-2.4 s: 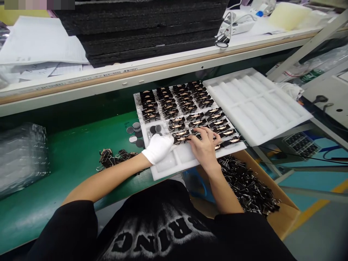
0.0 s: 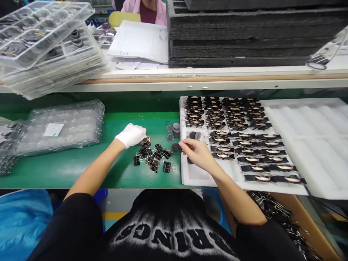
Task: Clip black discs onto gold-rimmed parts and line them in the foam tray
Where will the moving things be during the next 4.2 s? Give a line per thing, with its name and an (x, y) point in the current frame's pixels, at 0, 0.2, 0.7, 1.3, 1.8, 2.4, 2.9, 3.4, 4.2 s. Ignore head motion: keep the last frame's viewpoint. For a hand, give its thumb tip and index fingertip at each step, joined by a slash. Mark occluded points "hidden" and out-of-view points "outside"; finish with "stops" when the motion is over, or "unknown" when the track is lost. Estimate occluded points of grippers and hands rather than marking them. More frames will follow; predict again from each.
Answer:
gold-rimmed watch case: (147, 138) (149, 136) (155, 129) (179, 136) (192, 128) (183, 135) (179, 139) (190, 137) (172, 141)
black disc: (177, 147) (179, 145) (172, 138) (179, 134) (192, 127) (183, 134) (179, 138) (190, 136) (172, 140)
black binder clip: hidden hidden hidden hidden hidden hidden (172, 137) (178, 137) (145, 125)
left hand: (147, 136)/(142, 137) (149, 135)/(148, 132) (153, 125)/(151, 126) (178, 134)/(177, 131) (171, 129)/(169, 124) (156, 135)/(146, 140) (173, 133)/(160, 140) (176, 139)/(167, 142) (150, 122)/(137, 126)
right hand: (178, 143)/(177, 148) (177, 138)/(178, 146) (172, 137)/(172, 135) (180, 131)/(182, 129) (193, 126)/(193, 126) (183, 134)/(181, 133) (179, 139)/(177, 136) (188, 136)/(186, 135) (169, 142)/(167, 142)

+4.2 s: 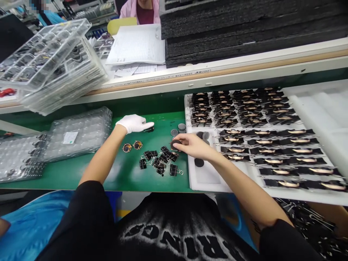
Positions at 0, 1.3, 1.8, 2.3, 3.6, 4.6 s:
gold-rimmed watch case: (176, 144) (157, 125) (156, 125) (155, 125) (174, 138) (183, 142)
black disc: (176, 143) (157, 124) (156, 124) hidden hidden (184, 142)
black binder clip: (150, 128) hidden (152, 127) (150, 126) (167, 139) (175, 142)
right hand: (173, 145)/(171, 145) (154, 125)/(158, 123) (152, 126)/(156, 123) (151, 124)/(154, 123) (178, 141)/(172, 144) (179, 147)/(179, 141)

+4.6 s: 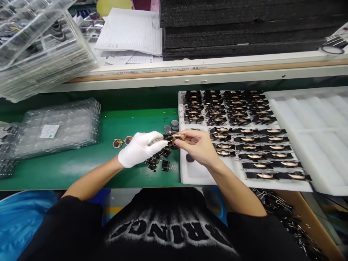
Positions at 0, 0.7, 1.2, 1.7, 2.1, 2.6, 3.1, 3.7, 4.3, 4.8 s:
gold-rimmed watch case: (177, 138) (179, 127) (177, 130) (183, 136) (184, 138) (181, 146) (182, 150) (211, 153) (239, 167) (239, 162)
black disc: (178, 138) (179, 127) (177, 130) (183, 136) (184, 137) hidden hidden hidden hidden hidden
black binder clip: (169, 138) (176, 135) (179, 138) hidden hidden hidden hidden (218, 154) (247, 172) (235, 170)
black binder clip: hidden hidden (160, 130) (170, 136) (169, 141) (173, 147) (170, 152) (201, 153) (226, 160) (237, 157)
left hand: (163, 141)/(160, 145) (160, 147)/(148, 149) (157, 128)/(153, 133) (169, 139)/(161, 143) (164, 141)/(156, 146) (168, 153)/(156, 153) (170, 159)/(155, 154) (206, 155)/(202, 151) (227, 165)/(229, 154) (241, 164)/(241, 158)
right hand: (173, 143)/(173, 137) (183, 128)/(182, 130) (183, 127)/(178, 131) (170, 139)/(179, 136) (178, 139)/(179, 140) (178, 153)/(180, 152) (180, 154)/(174, 152) (216, 170)/(237, 156) (244, 173)/(250, 169) (215, 174)/(230, 175)

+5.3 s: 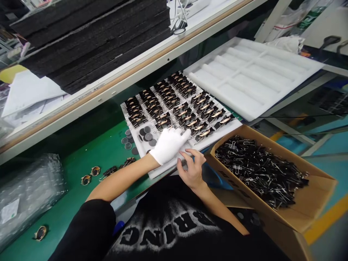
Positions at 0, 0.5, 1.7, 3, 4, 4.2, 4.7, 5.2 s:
gold-rimmed watch case: (176, 141) (178, 141) (166, 146) stops
gold-rimmed watch case: (41, 233) (41, 233) (41, 233) (41, 233) (72, 193) (112, 172) (126, 148) (129, 136)
left hand: (180, 140)/(183, 134) (176, 146)/(169, 141) (122, 169)/(124, 162) (79, 182)/(77, 180) (83, 189)/(65, 186) (114, 172)/(107, 158) (110, 165)/(113, 167) (123, 158)/(122, 154)
right hand: (180, 158)/(180, 152) (186, 151)/(185, 144) (180, 142)/(177, 140) (152, 160)/(148, 162) (118, 169)/(112, 168) (123, 155)/(112, 165) (132, 139)/(126, 143) (133, 131)/(130, 131)

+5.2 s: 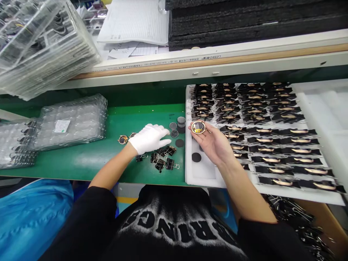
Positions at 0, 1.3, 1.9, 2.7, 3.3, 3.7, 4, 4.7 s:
gold-rimmed watch case: (198, 128) (215, 126) (190, 135) (188, 146) (195, 136) (190, 137) (204, 133) (182, 145)
black disc: hidden (214, 125) (190, 135) (187, 146) (195, 136) (191, 137) (205, 132) (183, 145)
black binder clip: hidden hidden hidden (181, 137) (180, 134) (185, 138) (196, 133) (183, 152)
left hand: (168, 141)/(167, 135) (187, 128)/(182, 130) (160, 147)/(147, 146) (172, 138)/(162, 145) (174, 137)/(160, 141) (176, 138)/(166, 145) (165, 145)/(156, 141) (174, 141)/(162, 143)
right hand: (204, 124)/(200, 121) (213, 123)/(212, 120) (189, 134)/(187, 130) (185, 146)/(182, 141) (194, 135)/(192, 130) (191, 135)/(189, 130) (205, 127)/(204, 128) (182, 144)/(177, 140)

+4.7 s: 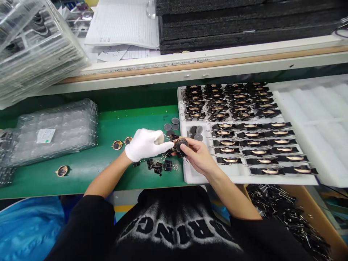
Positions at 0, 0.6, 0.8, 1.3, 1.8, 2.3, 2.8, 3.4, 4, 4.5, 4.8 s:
gold-rimmed watch case: (181, 146) (194, 146) (195, 149) (203, 153) (245, 168) (243, 170) (239, 172) (239, 172) hidden hidden hidden
black disc: (181, 146) (191, 146) (193, 148) hidden hidden hidden hidden hidden hidden hidden hidden
black binder clip: (182, 153) (201, 149) (203, 151) (228, 160) (252, 169) (248, 169) (247, 171) (245, 172) hidden hidden hidden
black binder clip: (168, 143) (178, 142) (182, 149) (187, 151) (227, 167) (227, 167) (224, 170) stops
small bunch of black discs: hidden hidden hidden hidden (202, 128) (202, 128) (202, 128) (192, 131) (182, 133) (167, 134) (169, 134)
small stack of black discs: hidden (195, 135) (195, 135) (195, 135) (195, 135) (195, 135) (195, 135) (194, 139) (192, 144) (193, 150) (188, 140)
left hand: (172, 143)/(159, 145) (174, 148)/(166, 148) (178, 154)/(168, 152) (188, 158)/(181, 153) (229, 171)/(219, 164) (231, 173)/(217, 163) (197, 157)/(197, 150) (194, 141)/(189, 135) (181, 135)/(181, 132) (163, 138)/(166, 135) (153, 133)/(156, 130)
right hand: (180, 145)/(174, 142) (187, 149)/(184, 148) (190, 151)/(187, 150) (199, 154)/(194, 152) (265, 186)/(274, 177) (242, 172)/(260, 168) (239, 149)/(229, 144) (195, 145)/(192, 131) (198, 151)/(196, 144) (201, 153)/(193, 148) (190, 145)/(181, 140)

